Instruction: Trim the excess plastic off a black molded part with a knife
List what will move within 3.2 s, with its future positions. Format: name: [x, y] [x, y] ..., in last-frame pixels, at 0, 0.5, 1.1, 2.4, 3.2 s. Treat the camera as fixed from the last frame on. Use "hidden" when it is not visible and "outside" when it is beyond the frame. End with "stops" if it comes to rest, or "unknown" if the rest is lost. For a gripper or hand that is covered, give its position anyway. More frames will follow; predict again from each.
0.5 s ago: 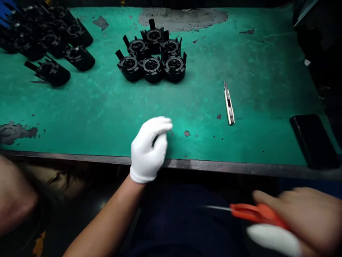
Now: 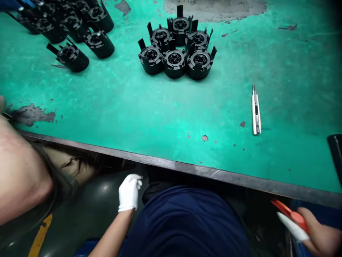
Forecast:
orange-handled scraper tool: hidden [168, 201] [172, 193] [180, 203] [163, 201]

